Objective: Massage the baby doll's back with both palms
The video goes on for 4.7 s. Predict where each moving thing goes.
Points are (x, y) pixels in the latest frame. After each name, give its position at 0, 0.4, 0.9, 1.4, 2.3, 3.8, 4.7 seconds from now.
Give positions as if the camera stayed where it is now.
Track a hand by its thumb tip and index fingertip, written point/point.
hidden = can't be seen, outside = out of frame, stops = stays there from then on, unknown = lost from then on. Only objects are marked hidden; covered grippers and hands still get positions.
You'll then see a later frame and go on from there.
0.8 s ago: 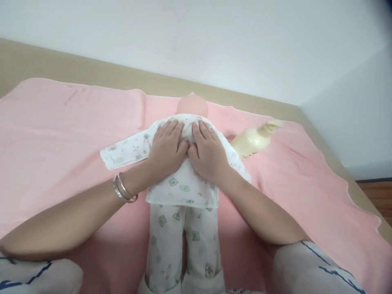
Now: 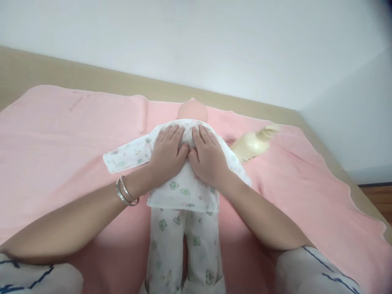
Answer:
left hand: (184, 143)/(183, 129) (183, 142)/(183, 129) (182, 142)/(182, 129) (184, 145)/(183, 131) (186, 149)/(186, 134) (186, 150)/(189, 138) (185, 144)/(185, 133)
right hand: (192, 147)/(193, 129) (190, 147)/(192, 129) (190, 147)/(192, 129) (192, 144)/(199, 125) (195, 142)/(199, 129) (191, 150)/(196, 132) (191, 157)/(191, 140)

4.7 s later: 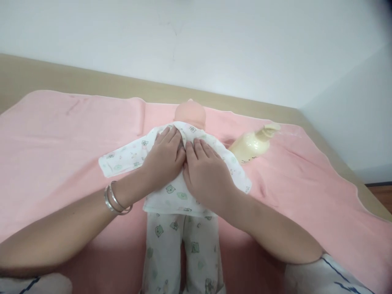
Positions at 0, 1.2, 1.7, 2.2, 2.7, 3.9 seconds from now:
right hand: (188, 159)/(188, 142) (190, 147)/(191, 131) (189, 148)/(190, 130) (190, 148)/(194, 131) (186, 157)/(191, 136) (187, 144)/(188, 128)

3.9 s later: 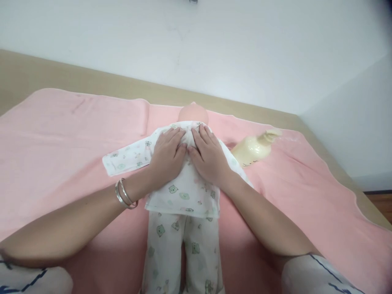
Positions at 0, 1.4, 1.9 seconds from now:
right hand: (190, 146)/(192, 130) (195, 150)/(189, 127) (191, 154)/(185, 133)

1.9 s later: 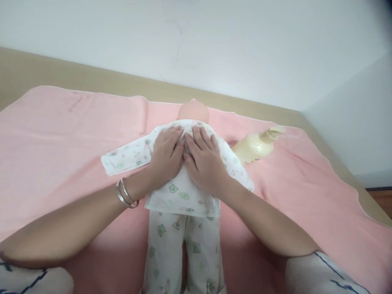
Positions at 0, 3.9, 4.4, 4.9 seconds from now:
left hand: (181, 141)/(186, 132) (181, 144)/(186, 133) (182, 143)/(188, 134) (230, 126)/(242, 125)

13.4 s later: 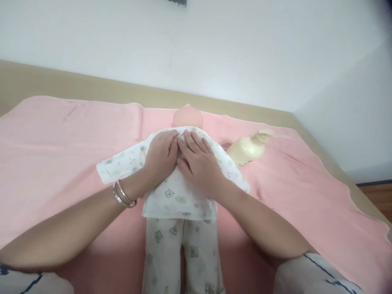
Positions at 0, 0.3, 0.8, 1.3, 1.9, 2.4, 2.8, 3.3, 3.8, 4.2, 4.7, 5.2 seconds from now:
left hand: (173, 141)/(180, 136) (181, 155)/(185, 139) (182, 146)/(181, 137) (181, 147)/(180, 136) (182, 146)/(179, 134) (184, 157)/(186, 146) (185, 147)/(182, 138) (187, 153)/(186, 140) (183, 146)/(184, 137) (184, 147)/(183, 132) (184, 149)/(183, 136) (182, 149)/(182, 131)
right hand: (182, 158)/(179, 139) (192, 147)/(191, 130) (188, 156)/(193, 138) (190, 154)/(195, 138) (190, 150)/(193, 133) (189, 152)/(193, 134) (189, 155)/(188, 140) (191, 146)/(192, 134) (188, 153)/(189, 138) (191, 147)/(194, 132) (190, 148)/(193, 130) (187, 157)/(186, 140)

